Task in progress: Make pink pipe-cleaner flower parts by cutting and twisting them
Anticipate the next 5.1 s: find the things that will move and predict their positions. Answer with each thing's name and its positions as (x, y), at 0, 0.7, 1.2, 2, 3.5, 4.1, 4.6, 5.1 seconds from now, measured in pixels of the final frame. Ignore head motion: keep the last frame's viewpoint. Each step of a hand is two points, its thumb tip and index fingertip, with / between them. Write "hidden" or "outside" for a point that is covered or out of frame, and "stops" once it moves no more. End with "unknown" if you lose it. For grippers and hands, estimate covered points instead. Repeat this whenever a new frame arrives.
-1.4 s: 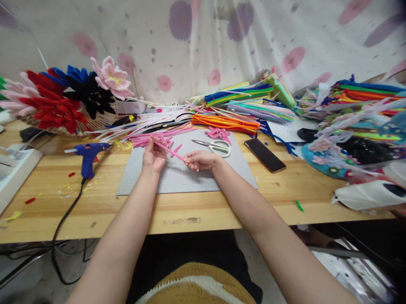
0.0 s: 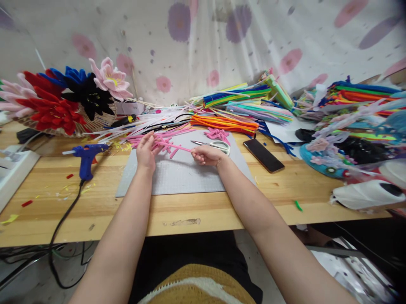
long pink pipe-cleaner stem bundle: (173, 146) (149, 134) (147, 134) (173, 148) (174, 148) (173, 146) (169, 145) (162, 147)
short pink pipe-cleaner piece: hidden hidden (168, 145) (178, 150) (181, 153) (181, 157) (180, 152) hidden
left hand: (154, 134)/(154, 134) (158, 140)/(152, 141) (155, 141)/(150, 141) (183, 147)/(179, 149) (174, 141)/(177, 144) (177, 143)/(179, 144) (171, 142)/(169, 142) (145, 136)/(144, 141)
right hand: (190, 153)/(195, 156) (181, 148)/(179, 145) (170, 141)/(167, 142) (178, 155)/(180, 145) (184, 139)/(183, 141) (180, 146)/(183, 156) (175, 152)/(177, 150) (178, 159)/(179, 164)

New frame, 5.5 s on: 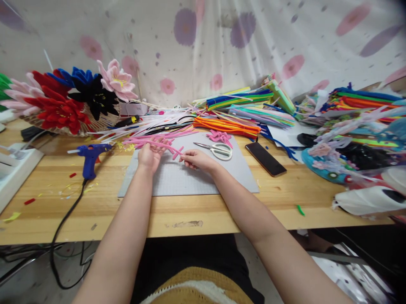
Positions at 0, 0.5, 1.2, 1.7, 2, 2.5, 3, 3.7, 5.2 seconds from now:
long pink pipe-cleaner stem bundle: (164, 147) (165, 146) (161, 148) (160, 146) (162, 145) (147, 139) (147, 136) (173, 141) (181, 145)
short pink pipe-cleaner piece: (178, 152) (178, 152) (178, 152) (178, 152) (178, 152) (178, 152) (176, 154) (182, 155) (189, 152)
left hand: (153, 140)/(156, 138) (158, 135)/(164, 140) (152, 137)/(160, 140) (160, 138)/(165, 143) (165, 140)/(168, 145) (165, 145)/(165, 146) (159, 142)/(160, 142) (180, 151)/(178, 149) (186, 153)/(184, 152)
right hand: (179, 156)/(179, 161) (174, 153)/(174, 161) (172, 159)/(174, 164) (170, 158)/(172, 163) (171, 158)/(172, 161) (179, 149)/(179, 150) (182, 150)/(179, 150) (184, 157)/(185, 157) (189, 150)/(189, 142)

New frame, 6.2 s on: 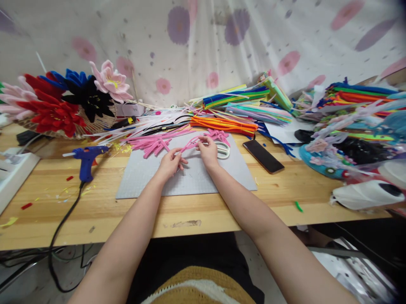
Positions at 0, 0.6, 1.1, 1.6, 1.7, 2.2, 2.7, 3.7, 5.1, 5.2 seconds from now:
long pink pipe-cleaner stem bundle: (187, 148) (187, 152) (182, 160) (175, 157) (176, 155) (172, 153) (165, 149) (158, 156) (149, 157) (151, 157)
short pink pipe-cleaner piece: (192, 143) (189, 152) (186, 159) (180, 164) hidden hidden hidden hidden hidden hidden
left hand: (181, 154)/(183, 150) (187, 153)/(189, 150) (181, 147)/(178, 150) (173, 144)/(175, 143) (176, 146)/(178, 143) (172, 143)/(173, 144) (162, 139)/(161, 141) unknown
right hand: (198, 141)/(198, 138) (191, 145)/(196, 138) (180, 153)/(182, 149) (177, 157)/(179, 154) (177, 155)/(179, 152) (177, 157)/(176, 156) (175, 157)/(178, 155) (169, 166)/(177, 172) (160, 165)/(162, 166) (158, 168)/(160, 172)

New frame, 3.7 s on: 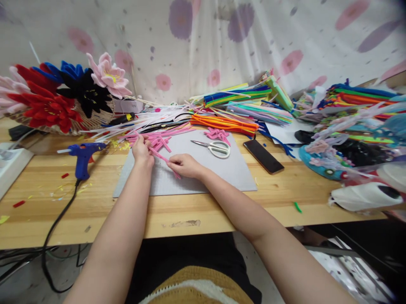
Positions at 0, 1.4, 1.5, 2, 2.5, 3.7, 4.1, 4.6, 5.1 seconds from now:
long pink pipe-cleaner stem bundle: (157, 155) (148, 155) (150, 155) (149, 154) (146, 157) (141, 131) (152, 136) (171, 141) (177, 149)
short pink pipe-cleaner piece: (166, 145) (166, 145) (166, 145) (166, 145) (166, 145) (166, 145) (165, 142) (181, 147) (182, 153)
right hand: (168, 164)/(176, 171) (159, 163)/(161, 164) (157, 166)/(159, 170) (161, 164)/(165, 170) (172, 164)/(176, 170) (170, 152)/(172, 157) (166, 145)/(167, 140) (178, 152)/(178, 139) (179, 149)/(186, 148)

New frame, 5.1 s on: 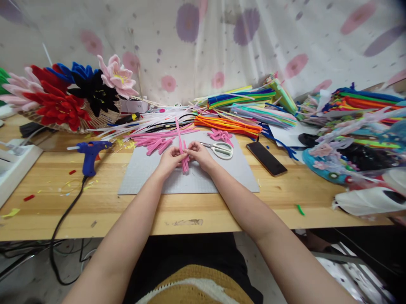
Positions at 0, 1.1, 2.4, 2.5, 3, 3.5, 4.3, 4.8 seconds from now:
long pink pipe-cleaner stem bundle: (181, 149) (189, 152) (189, 149) (191, 147) (197, 145) (197, 143) (175, 145) (175, 145)
short pink pipe-cleaner piece: (187, 153) (203, 144) (188, 153) hidden hidden hidden hidden hidden
left hand: (191, 154)/(184, 152) (192, 160)/(190, 158) (191, 156)/(188, 155) (191, 154)/(189, 156) (186, 156)/(184, 161) (188, 158)/(186, 162) (179, 145)/(174, 147) (180, 144)/(175, 146)
right hand: (183, 149)/(190, 148) (206, 141)/(210, 138) (188, 144)/(188, 143) (189, 143)/(191, 145) (196, 139)/(201, 144) (195, 138)/(200, 144) (178, 159)/(180, 162) (180, 156)/(183, 159)

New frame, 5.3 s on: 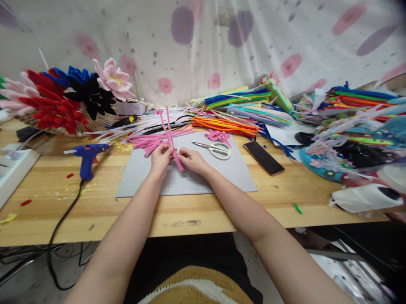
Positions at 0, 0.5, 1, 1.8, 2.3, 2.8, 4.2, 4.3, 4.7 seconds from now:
long pink pipe-cleaner stem bundle: (173, 146) (170, 143) (169, 141) (167, 142) (165, 143) (161, 145) (171, 146) (172, 144) (174, 148)
left hand: (176, 145)/(171, 149) (177, 147)/(172, 147) (178, 146)/(176, 146) (174, 142)/(174, 143) (174, 143)/(172, 149) (168, 141)/(169, 147) (180, 151)/(177, 152) stops
right hand: (177, 156)/(181, 160) (179, 152)/(182, 156) (172, 153)/(175, 162) (176, 150)/(179, 152) (175, 160)/(175, 158) (172, 160)/(176, 162) (176, 155)/(179, 154) stops

